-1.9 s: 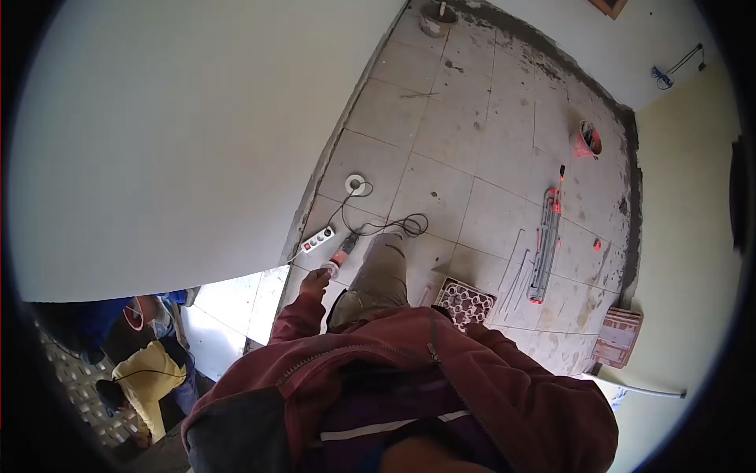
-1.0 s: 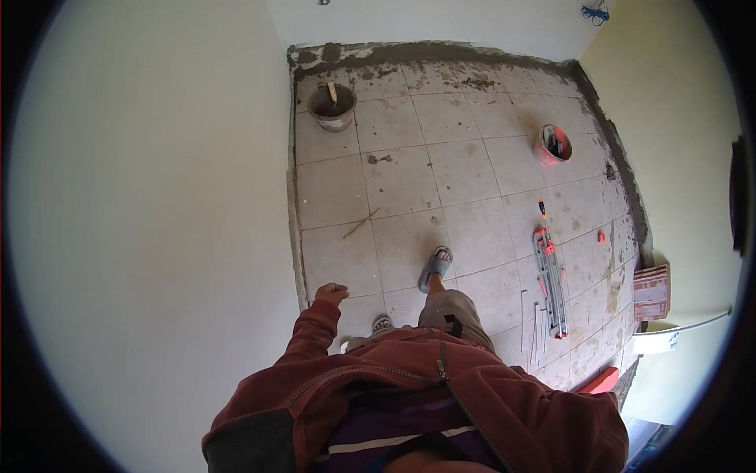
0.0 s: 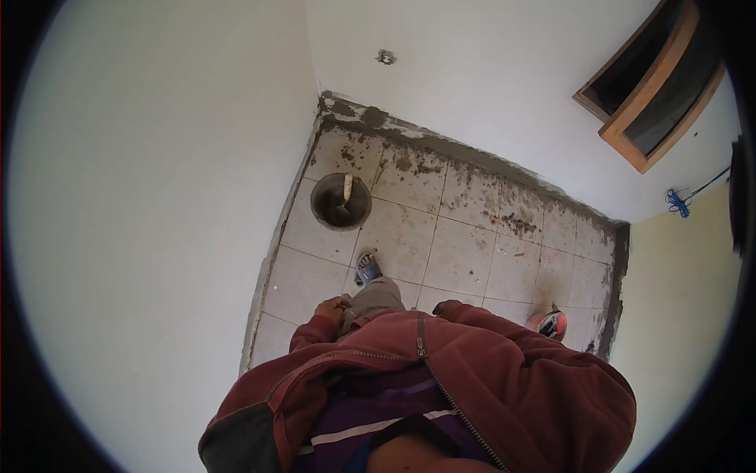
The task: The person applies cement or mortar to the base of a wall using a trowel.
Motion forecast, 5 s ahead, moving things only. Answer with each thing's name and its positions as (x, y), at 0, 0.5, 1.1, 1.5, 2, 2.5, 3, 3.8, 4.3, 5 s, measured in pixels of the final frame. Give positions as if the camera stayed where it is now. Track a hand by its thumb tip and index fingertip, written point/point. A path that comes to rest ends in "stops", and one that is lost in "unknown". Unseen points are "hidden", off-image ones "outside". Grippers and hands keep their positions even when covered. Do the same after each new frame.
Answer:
pointed trowel with wooden handle: (346, 197) (346, 197) (346, 197) (346, 197) (346, 202) (344, 150) (356, 132) (343, 125) (337, 116) (338, 121)
left hand: (345, 310)/(347, 306) (360, 267)/(359, 267) (454, 210)/(458, 219) (441, 222)/(439, 225) (338, 231)/(338, 234) (321, 225)/(325, 227) stops
right hand: (433, 319)/(434, 313) (417, 203)/(417, 200) (443, 128)/(444, 132) (417, 150)/(423, 150) (352, 190)/(349, 191) (357, 156)/(353, 154) (361, 142)/(362, 137) (345, 134)/(347, 128) (338, 121)/(341, 122) (340, 130)/(342, 130)

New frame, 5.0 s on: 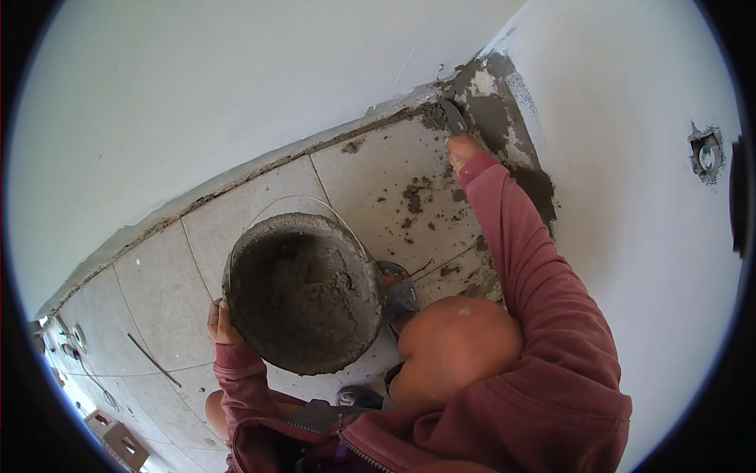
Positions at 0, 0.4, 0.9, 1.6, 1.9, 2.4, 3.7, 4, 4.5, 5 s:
pointed trowel with wooden handle: (456, 130) (469, 138) (464, 139) (452, 151) (446, 148) (446, 140) (480, 113) (485, 133) (434, 139) (433, 148)
right hand: (443, 146)/(447, 150) (464, 141)/(463, 147) (458, 146)/(459, 151) (443, 163)/(442, 166) (440, 159)/(441, 162) (434, 152)/(434, 156) (476, 116)/(477, 125) (480, 136)/(480, 141) (420, 142)/(431, 138) (415, 157)/(415, 161)

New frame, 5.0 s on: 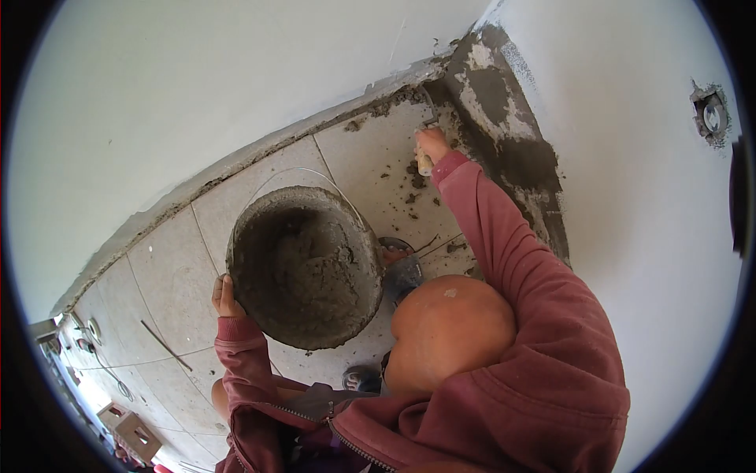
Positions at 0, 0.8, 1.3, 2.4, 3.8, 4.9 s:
gray mortar bucket with wire handle: (305, 267) (305, 268) (307, 267) (286, 265) (289, 260) (288, 258)
pointed trowel with wooden handle: (431, 121) (400, 201) (422, 188) (322, 261) (365, 257) (450, 143)
left hand: (224, 277)/(236, 277) (224, 275)/(238, 274) (227, 274)/(240, 272) (229, 273)/(239, 287) (239, 268)/(248, 280) (214, 280)/(224, 291)
right hand: (414, 131)/(416, 136) (396, 220)/(401, 221) (423, 207)/(429, 214) (346, 264)/(350, 252) (395, 261)/(399, 243) (437, 163)/(434, 166)

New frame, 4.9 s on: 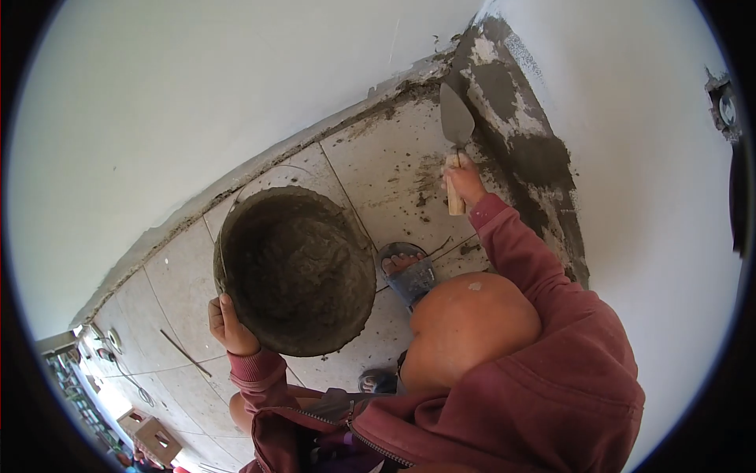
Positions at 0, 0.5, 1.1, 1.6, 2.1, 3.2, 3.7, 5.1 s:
gray mortar bucket with wire handle: (295, 271) (299, 269) (307, 264) (308, 262) (303, 264) (292, 271) (296, 268) (303, 261)
pointed trowel with wooden handle: (457, 144) (445, 151) (393, 124) (389, 114) (405, 104) (429, 124) (430, 109) (385, 156)
left hand: (224, 296)/(234, 305) (225, 294)/(237, 303) (232, 291)/(245, 301) (233, 288)/(246, 301) (225, 293)/(240, 304) (217, 302)/(232, 309) (218, 294)/(232, 305) (233, 283)/(242, 300)
right hand: (445, 165)/(443, 168) (439, 167)/(449, 165) (387, 122)/(382, 129) (383, 120)/(380, 124) (403, 107)/(400, 110) (426, 131)/(424, 137) (422, 115)/(420, 121) (382, 166)/(381, 170)

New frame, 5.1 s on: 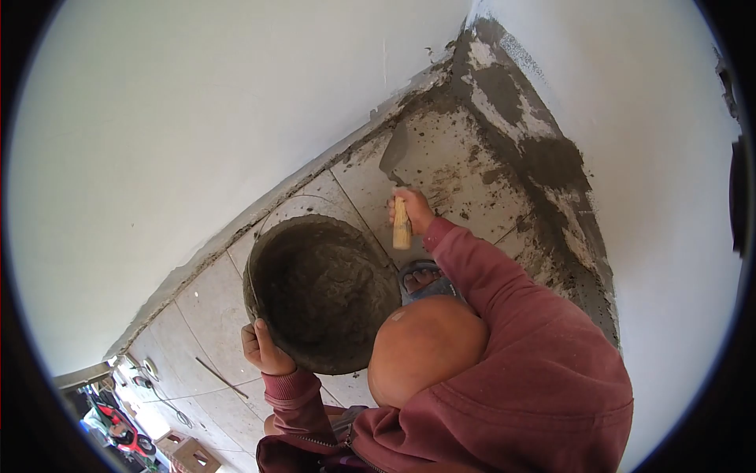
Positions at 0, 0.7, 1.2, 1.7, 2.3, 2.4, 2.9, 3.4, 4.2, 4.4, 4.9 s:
pointed trowel with wooden handle: (395, 179) (403, 128) (425, 114) (360, 210) (421, 131) (427, 120) (433, 98) (444, 113) (454, 155) (467, 139) (468, 104)
left hand: (257, 320)/(267, 335) (250, 327)/(261, 337) (244, 333)/(256, 341) (242, 332)/(256, 338) (240, 334)/(254, 340) (242, 334)/(255, 340) (245, 330)/(257, 340) (252, 324)/(262, 336) (259, 319)/(266, 337) (257, 320)/(265, 337) (254, 323)/(262, 339)
right hand: (392, 189)/(392, 193) (404, 134)/(403, 139) (423, 120)/(419, 122) (370, 210)/(372, 214) (417, 135)/(415, 138) (422, 122)/(421, 125) (428, 102)/(429, 107) (428, 120)/(426, 123) (451, 165)/(450, 167) (458, 159)/(461, 156) (463, 117)/(466, 119)

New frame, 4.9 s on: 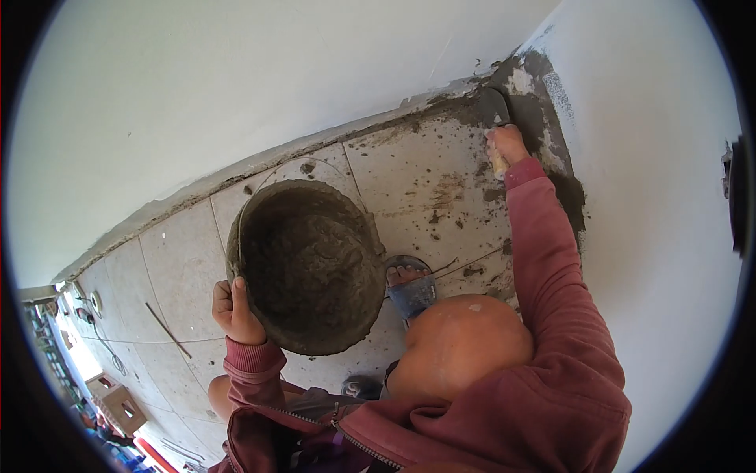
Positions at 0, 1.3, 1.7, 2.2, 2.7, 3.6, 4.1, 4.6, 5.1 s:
gray mortar bucket with wire handle: (306, 267) (276, 306) (270, 308) (189, 334) (177, 352) (169, 344) stops
pointed trowel with wooden handle: (496, 122) (413, 215) (315, 291) (281, 270) (178, 312) (198, 317) (233, 302) (266, 215) (258, 203)
left hand: (237, 279)/(241, 298) (233, 320)/(240, 333) (230, 315)/(238, 328) (161, 348)/(172, 362) (155, 350)/(166, 359) (145, 361)/(153, 364) stops
right hand: (489, 132)/(490, 135) (424, 256)/(423, 244) (351, 303)/(348, 286) (314, 291)/(316, 274) (185, 310)/(179, 298) (211, 322)/(208, 298) (227, 290)/(239, 288) (277, 222)/(281, 204) (280, 219)/(277, 199)

